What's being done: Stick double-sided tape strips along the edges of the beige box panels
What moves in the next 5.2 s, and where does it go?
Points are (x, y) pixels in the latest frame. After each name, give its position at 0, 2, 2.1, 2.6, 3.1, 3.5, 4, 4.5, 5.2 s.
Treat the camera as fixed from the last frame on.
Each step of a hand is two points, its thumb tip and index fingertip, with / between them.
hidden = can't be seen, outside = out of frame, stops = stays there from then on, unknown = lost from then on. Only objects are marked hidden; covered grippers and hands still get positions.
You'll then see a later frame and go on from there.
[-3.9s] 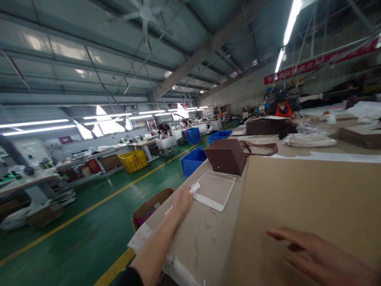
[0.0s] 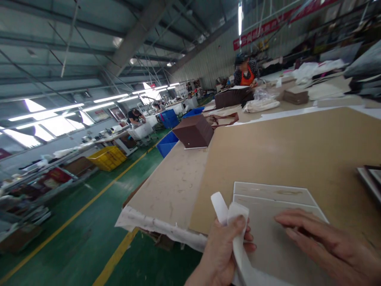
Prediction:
bunch of white tape strips: (232, 226) (238, 233) (246, 237) (254, 240) (254, 238) (255, 237) (253, 233) (251, 228) (248, 232)
white tape strip: hidden (346, 197) (332, 213) (279, 209) (272, 208) stops
left hand: (246, 217)/(246, 222) (262, 252)/(257, 253) (243, 237)/(250, 240) (244, 234)/(250, 227) (244, 238)/(250, 223) (245, 238)/(250, 226) (244, 238)/(248, 221) (239, 235)/(245, 218) (233, 234)/(243, 223)

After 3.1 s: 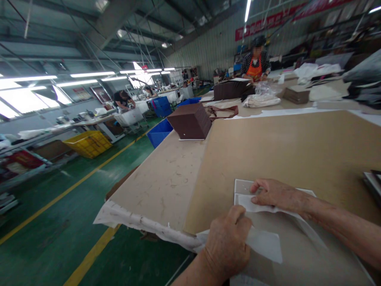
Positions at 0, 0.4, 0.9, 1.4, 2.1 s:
bunch of white tape strips: (257, 242) (257, 242) (255, 237) (254, 231) (249, 234)
left hand: (245, 241)/(252, 226) (246, 242)/(252, 229) (245, 241)/(250, 223) (240, 238)/(246, 220) (233, 236)/(243, 224)
right hand: (252, 200)/(252, 194) (252, 200)/(251, 195) (250, 201)/(249, 196) (298, 210)/(293, 204) (314, 212)/(311, 203)

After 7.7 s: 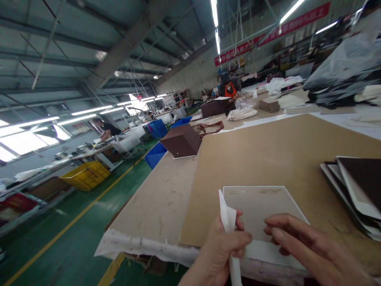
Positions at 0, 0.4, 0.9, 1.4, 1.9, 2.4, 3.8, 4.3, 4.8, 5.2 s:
bunch of white tape strips: (230, 230) (249, 235) (239, 228) (237, 222) (224, 220) (221, 221) (224, 218) stops
white tape strip: hidden hidden hidden hidden (260, 238) (268, 245) (252, 193) stops
left hand: (252, 240)/(240, 213) (269, 236)/(266, 232) (259, 225)/(251, 219) (249, 215)/(249, 219) (249, 226)/(244, 219) (245, 222)/(238, 234) (229, 218)/(232, 209) stops
right hand: (265, 233)/(261, 232) (256, 225)/(268, 247) (273, 205)/(267, 208) (284, 253)/(270, 262) (262, 225)/(274, 240) (261, 225)/(265, 242) (240, 187)/(245, 191) (240, 187)/(245, 191) (255, 185)/(255, 183) (272, 188)/(274, 188)

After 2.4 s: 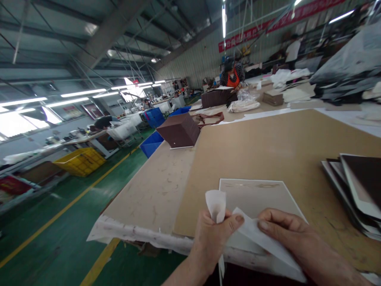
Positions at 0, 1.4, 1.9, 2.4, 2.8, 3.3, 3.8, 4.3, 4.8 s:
bunch of white tape strips: (217, 214) (219, 211) (221, 210) (220, 209) (221, 209) (223, 209) stops
white tape strip: (265, 241) (249, 187) (249, 187) stops
left hand: (243, 217)/(233, 229) (224, 210)/(228, 202) (224, 210)/(228, 199) (223, 209)/(229, 199) (221, 209)/(228, 201) stops
right hand: (258, 221)/(261, 237) (237, 180)/(242, 185) (237, 181)/(241, 185) (253, 179)/(253, 177) (270, 182)/(272, 183) (275, 183)/(274, 182) (275, 183)/(275, 183) (275, 182)/(275, 183) (255, 190)/(249, 178)

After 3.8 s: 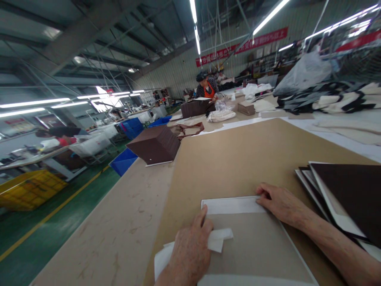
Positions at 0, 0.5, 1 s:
right hand: (259, 199)/(259, 199) (258, 198)/(258, 199) (240, 213)/(233, 198)

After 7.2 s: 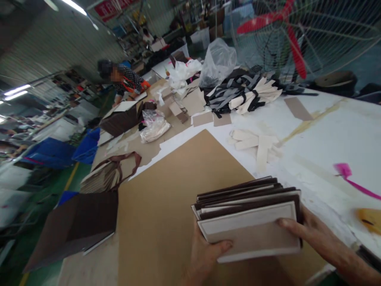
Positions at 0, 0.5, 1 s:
stack of brown and beige panels: (249, 220) (245, 222) (241, 214)
right hand: (280, 217)/(274, 197) (292, 244)/(269, 193) (282, 213)/(268, 186)

